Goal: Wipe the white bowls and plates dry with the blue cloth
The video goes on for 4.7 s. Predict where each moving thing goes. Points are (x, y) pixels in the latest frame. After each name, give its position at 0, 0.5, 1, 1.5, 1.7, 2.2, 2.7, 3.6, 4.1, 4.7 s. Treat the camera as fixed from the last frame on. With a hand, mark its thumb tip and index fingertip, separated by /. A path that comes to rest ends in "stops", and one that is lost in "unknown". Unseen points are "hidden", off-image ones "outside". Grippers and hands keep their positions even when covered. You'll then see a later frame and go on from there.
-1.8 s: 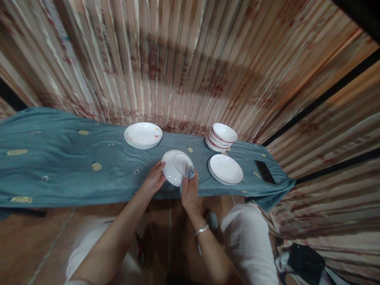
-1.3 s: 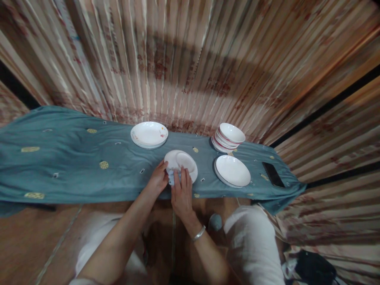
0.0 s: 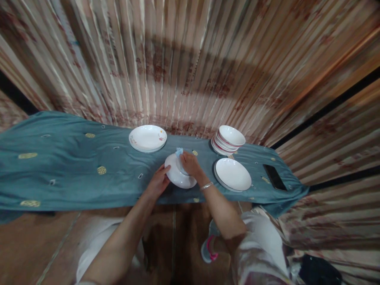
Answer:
light blue cloth: (180, 153) (192, 167) (172, 168) (182, 148) (191, 153) (194, 168) (185, 174) (217, 208) (249, 208) (252, 202)
white plate with a thin rim line: (180, 170) (181, 170) (183, 169) (185, 171) (184, 171) (179, 162) (181, 157) (202, 174) (234, 176) (236, 173)
left hand: (173, 166)/(171, 162) (174, 166)/(171, 162) (174, 166)/(172, 162) (178, 167)/(177, 161) (177, 167)/(177, 162) (173, 159)/(172, 155) (181, 162)/(179, 155) (203, 196)/(212, 193) (217, 194)/(226, 178) (220, 190)/(228, 178)
right hand: (181, 155)/(179, 157) (192, 169)/(190, 162) (172, 171)/(170, 159) (182, 147)/(182, 155) (191, 152)/(189, 159) (192, 168)/(194, 161) (177, 180)/(179, 169) (216, 188)/(213, 189) (249, 190)/(247, 190) (250, 184)/(249, 185)

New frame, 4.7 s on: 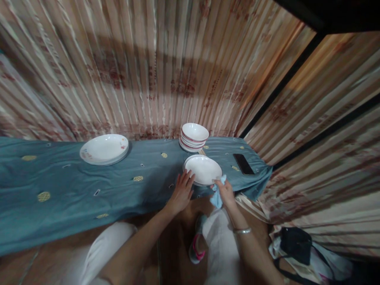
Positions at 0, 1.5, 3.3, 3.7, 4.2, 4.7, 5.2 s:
light blue cloth: (217, 195) hidden (156, 175) (154, 175) (149, 161) (130, 162) (130, 184)
white plate with flower pattern: (104, 148) hidden (146, 179) stops
left hand: (190, 190)/(196, 176) (117, 175)/(106, 172) (130, 178)/(132, 177) unknown

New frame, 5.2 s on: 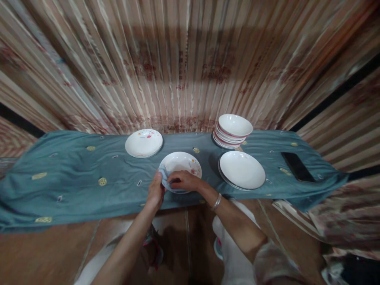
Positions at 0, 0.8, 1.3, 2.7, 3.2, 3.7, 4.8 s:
light blue cloth: (166, 177) (184, 162) (165, 166) (182, 153) (160, 162) (169, 185) (189, 159)
right hand: (171, 186)/(166, 186) (190, 168)/(185, 168) (171, 175)/(165, 174) (183, 164)/(179, 156) (167, 173)/(158, 167) (174, 193)/(170, 191) (194, 162)/(191, 163)

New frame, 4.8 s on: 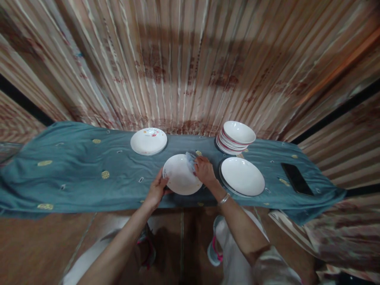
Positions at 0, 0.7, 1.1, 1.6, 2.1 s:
light blue cloth: (191, 161) (174, 159) (163, 166) (164, 177) (173, 186)
right hand: (196, 164)/(193, 165) (177, 163)/(174, 161) (169, 171)/(165, 171) (168, 180)/(167, 186) (178, 195)/(178, 196)

